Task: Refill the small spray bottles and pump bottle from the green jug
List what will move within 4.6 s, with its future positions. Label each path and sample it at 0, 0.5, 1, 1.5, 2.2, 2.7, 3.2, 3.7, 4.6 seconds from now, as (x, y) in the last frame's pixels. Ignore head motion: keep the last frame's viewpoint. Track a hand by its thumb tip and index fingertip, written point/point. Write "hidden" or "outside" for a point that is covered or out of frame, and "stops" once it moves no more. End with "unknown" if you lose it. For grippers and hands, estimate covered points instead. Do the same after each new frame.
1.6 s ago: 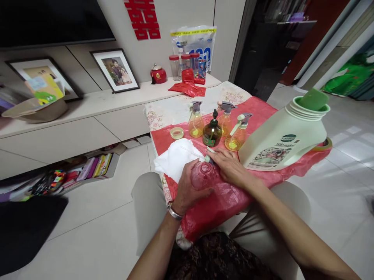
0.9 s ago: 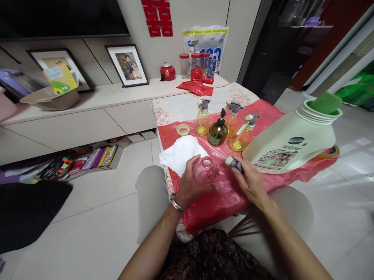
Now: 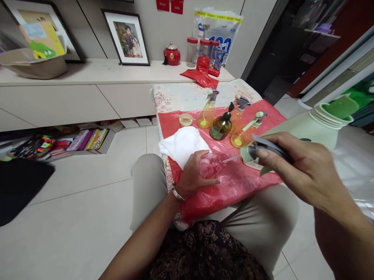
pink translucent bottle: (212, 166) (213, 165) (212, 164) (213, 165) (219, 163) (218, 166) (217, 163) (218, 168) (219, 169)
grey and pale green spray head: (264, 150) (234, 152) (232, 151) (235, 149) (247, 140) (241, 144) (226, 129) (239, 138) (248, 146)
left hand: (221, 182)/(209, 153) (222, 181)/(211, 152) (221, 183)/(207, 150) (221, 180)/(209, 152) (227, 178)/(217, 150) (226, 181)/(219, 153) (223, 177)/(216, 150) (224, 183)/(219, 154) (225, 183)/(221, 154)
right hand: (258, 153)/(255, 148) (228, 154)/(231, 155) (227, 153)/(228, 151) (231, 151)/(228, 143) (261, 144)/(242, 128) (244, 148)/(232, 140) (246, 146)/(235, 108) (250, 140)/(235, 135) (260, 141)/(235, 140)

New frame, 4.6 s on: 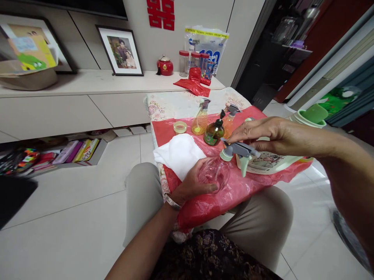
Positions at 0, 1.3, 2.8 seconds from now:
grey and pale green spray head: (238, 151) (230, 146) (232, 147)
right hand: (249, 145)/(227, 145) (223, 149)/(220, 143) (234, 153)/(232, 145)

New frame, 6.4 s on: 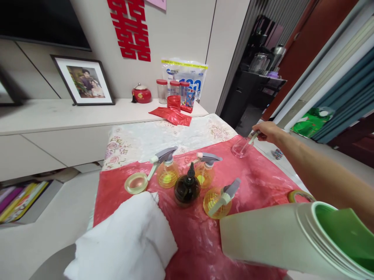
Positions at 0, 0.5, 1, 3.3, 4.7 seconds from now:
yellow translucent bottle: (215, 203) (215, 203) (215, 203) (186, 275) hidden
grey and pale green spray head: (227, 196) (227, 196) (227, 196) outside outside
right hand: (247, 125)/(250, 126) (257, 124)/(258, 126) outside outside/(174, 275) outside

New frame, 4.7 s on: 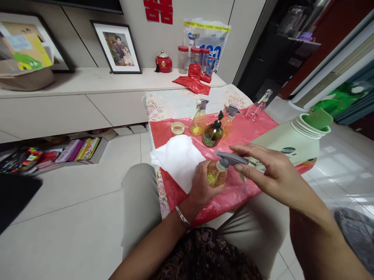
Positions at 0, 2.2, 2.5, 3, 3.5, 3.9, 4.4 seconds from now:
yellow translucent bottle: hidden (224, 185) (221, 183) (217, 178) (217, 176) stops
grey and pale green spray head: (231, 160) (214, 152) (212, 157) stops
large pale green jug: (286, 148) (286, 148) (286, 148) (286, 148) (278, 148) (299, 139) (302, 165)
right hand: (238, 166)/(230, 149) (217, 152)/(215, 153) (217, 161)/(217, 160) (311, 159)/(324, 146) (289, 146)/(298, 147) (315, 135)/(329, 140) (327, 159)/(321, 148)

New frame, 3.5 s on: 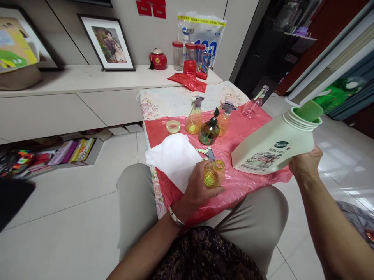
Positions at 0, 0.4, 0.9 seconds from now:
large pale green jug: (275, 144) (295, 135) (296, 163)
right hand: (285, 142)/(294, 143) (311, 130)/(324, 135) (323, 154)/(316, 143)

